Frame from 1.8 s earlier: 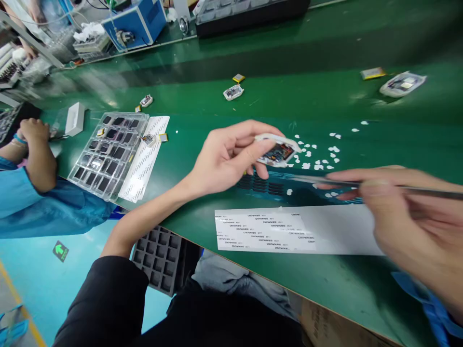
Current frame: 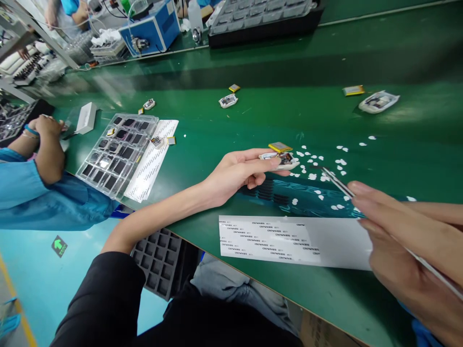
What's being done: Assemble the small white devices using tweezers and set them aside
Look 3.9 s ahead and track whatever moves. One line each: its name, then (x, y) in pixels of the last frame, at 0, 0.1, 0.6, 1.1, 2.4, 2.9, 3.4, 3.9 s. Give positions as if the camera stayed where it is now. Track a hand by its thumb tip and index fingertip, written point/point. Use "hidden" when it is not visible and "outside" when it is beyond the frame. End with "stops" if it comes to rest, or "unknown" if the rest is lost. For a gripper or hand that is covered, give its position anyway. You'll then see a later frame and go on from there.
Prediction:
metal tweezers: (391, 231) (381, 244) (350, 248) (335, 243) (355, 241) (346, 243) (358, 258) (346, 256)
small white device with wired battery: hidden hidden hidden hidden hidden (229, 122) (197, 110) (197, 110)
small white device with wired battery: (229, 100) (229, 100) (229, 100) (229, 100) (229, 100) (229, 100) (203, 100) (187, 64)
left hand: (286, 161)/(285, 160) (284, 163)/(284, 160) (283, 165)/(259, 168) (284, 176)/(258, 178) (306, 178)/(275, 168) (232, 130)/(231, 120) (203, 104)/(204, 100) (193, 73)/(189, 55)
right hand: (350, 233)/(348, 199) (352, 240)/(340, 209) (339, 240)/(313, 218) (333, 245)/(304, 223) (330, 232)/(318, 209) (327, 232)/(313, 214) (337, 223)/(335, 225) (334, 223)/(322, 224)

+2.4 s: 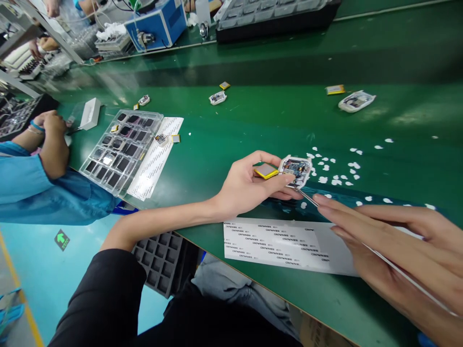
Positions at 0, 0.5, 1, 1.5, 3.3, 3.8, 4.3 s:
metal tweezers: (373, 251) (361, 252) (378, 271) (365, 267) (344, 262) (374, 261) (366, 269)
small white device with wired battery: hidden (238, 120) (206, 107) stops
small white device with wired battery: (218, 97) (218, 97) (211, 99) (200, 65) (296, 216) (299, 213) (316, 228)
left hand: (320, 181)/(284, 169) (238, 128)/(238, 118) (209, 101)/(209, 97) (200, 68)/(196, 49) (304, 219)/(328, 220) (311, 218)/(325, 220) (325, 225)/(328, 224)
right hand: (343, 239)/(333, 215) (338, 239)/(327, 220) (352, 230)/(360, 236) (348, 230)/(343, 233) (335, 230)/(305, 212) (337, 229)/(326, 219) (378, 259)/(372, 240)

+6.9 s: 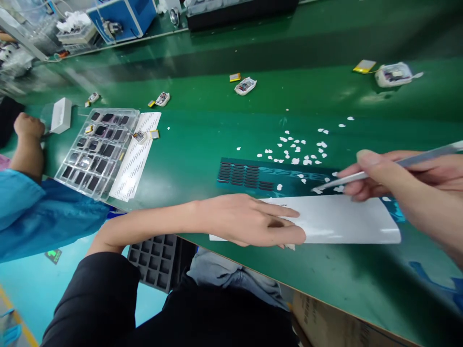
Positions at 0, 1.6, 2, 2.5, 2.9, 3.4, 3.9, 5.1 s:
metal tweezers: (391, 167) (359, 189) (351, 187) (349, 192) (338, 190) (327, 187) (342, 201) (351, 236)
small white device with wired battery: (288, 241) (284, 206) (286, 208) (283, 205) (271, 169) (261, 190) (252, 193) (257, 152)
left hand: (272, 233)/(293, 240) (292, 223)/(309, 204) (294, 225)/(311, 203) (290, 216)/(308, 201) (274, 168)/(285, 166) (268, 185)/(266, 192) (263, 188)/(259, 194) (276, 157)/(263, 161)
right hand: (349, 159)/(345, 183) (343, 174)/(321, 206) (342, 172)/(320, 203) (332, 183)/(310, 206) unknown

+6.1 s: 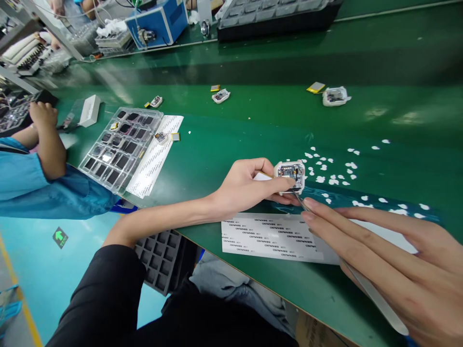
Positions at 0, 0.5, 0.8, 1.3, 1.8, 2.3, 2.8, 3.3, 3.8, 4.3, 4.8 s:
metal tweezers: (349, 264) (362, 260) (360, 259) (352, 255) (363, 270) (357, 261) (388, 241) (334, 241) (356, 238) (354, 239) (362, 235)
small white device with wired battery: (291, 176) (297, 175) (299, 175) (234, 112) (205, 100) stops
small white device with wired battery: (221, 95) (221, 95) (221, 95) (221, 95) (204, 93) (219, 67) (306, 214) (297, 210) (291, 203) (291, 215) (289, 209)
left hand: (315, 184)/(273, 181) (320, 187)/(300, 167) (320, 190)/(297, 168) (236, 122)/(238, 109) (208, 98)/(204, 95) (232, 82)/(229, 83) (318, 212)/(312, 213) (310, 210)/(311, 215) (301, 201)/(313, 201) (312, 210)/(314, 220) (303, 204)/(312, 210)
right hand: (348, 255)/(307, 227) (346, 263)/(330, 226) (334, 244)/(320, 211) (334, 248)/(327, 228) (335, 234)/(327, 220) (329, 225)/(329, 213) (349, 218)/(334, 202) (318, 221)/(330, 202) (334, 224)/(323, 204) (327, 223)/(322, 197) (334, 212)/(344, 181)

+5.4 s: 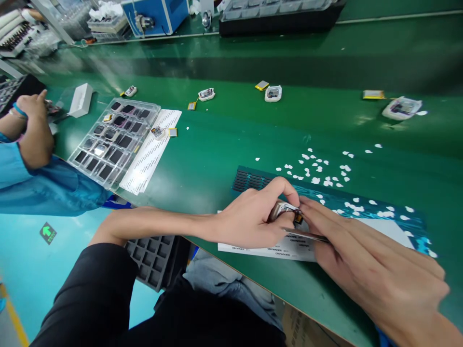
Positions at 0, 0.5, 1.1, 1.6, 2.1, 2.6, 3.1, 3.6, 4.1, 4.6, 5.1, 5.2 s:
metal tweezers: (307, 235) (330, 244) (348, 244) (411, 214) (355, 221) (365, 218) (391, 219) (388, 217) (389, 219) (390, 220) (391, 214) (370, 214)
small white device with wired battery: (287, 213) (290, 213) (296, 225) (313, 277) (302, 262) (303, 262) (292, 217) (299, 227) (301, 228) (301, 229) (297, 187) (295, 189)
left hand: (290, 220)/(293, 207) (294, 221)/(289, 216) (312, 241)/(303, 220) (302, 273)/(304, 269) (296, 259)/(289, 253) (297, 259)/(290, 254) (290, 223)/(307, 221) (296, 235)/(323, 221) (297, 237)/(329, 219) (296, 233)/(326, 222) (295, 186)/(305, 177) (294, 183)/(292, 184)
right hand: (317, 226)/(312, 206) (317, 224)/(309, 200) (313, 223)/(316, 235) (392, 195)/(349, 229) (336, 224)/(325, 246) (348, 213)/(333, 239) (384, 205)/(343, 222) (354, 204)/(323, 227) (359, 202)/(328, 225) (349, 208)/(323, 226) (348, 206)/(326, 205) (327, 209)/(313, 212)

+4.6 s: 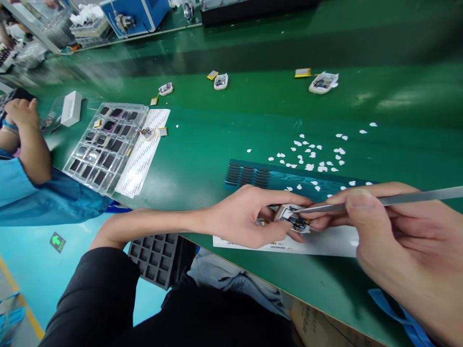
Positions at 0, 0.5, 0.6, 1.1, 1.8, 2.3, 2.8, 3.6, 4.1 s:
metal tweezers: (380, 201) (382, 195) (360, 198) (343, 213) (395, 224) (380, 262) (335, 262) (357, 246) (352, 257)
small white device with wired battery: (294, 219) (285, 176) (284, 178) (283, 203) (276, 139) (270, 156) (269, 172) (274, 176) (277, 165)
left hand: (289, 223)/(319, 209) (282, 175)/(294, 165) (281, 173)/(282, 173) (283, 207)/(275, 200) (261, 147)/(271, 160) (270, 149)/(267, 162) (280, 173)/(254, 176) (300, 184)/(273, 168) (289, 174)/(272, 157)
right hand: (337, 192)/(315, 213) (338, 191)/(318, 191) (317, 196)/(305, 200) (308, 203)/(290, 199) (340, 200)/(326, 185) (346, 244)/(318, 206) (322, 224)/(298, 206) (325, 257)/(320, 230) (312, 217)/(301, 201)

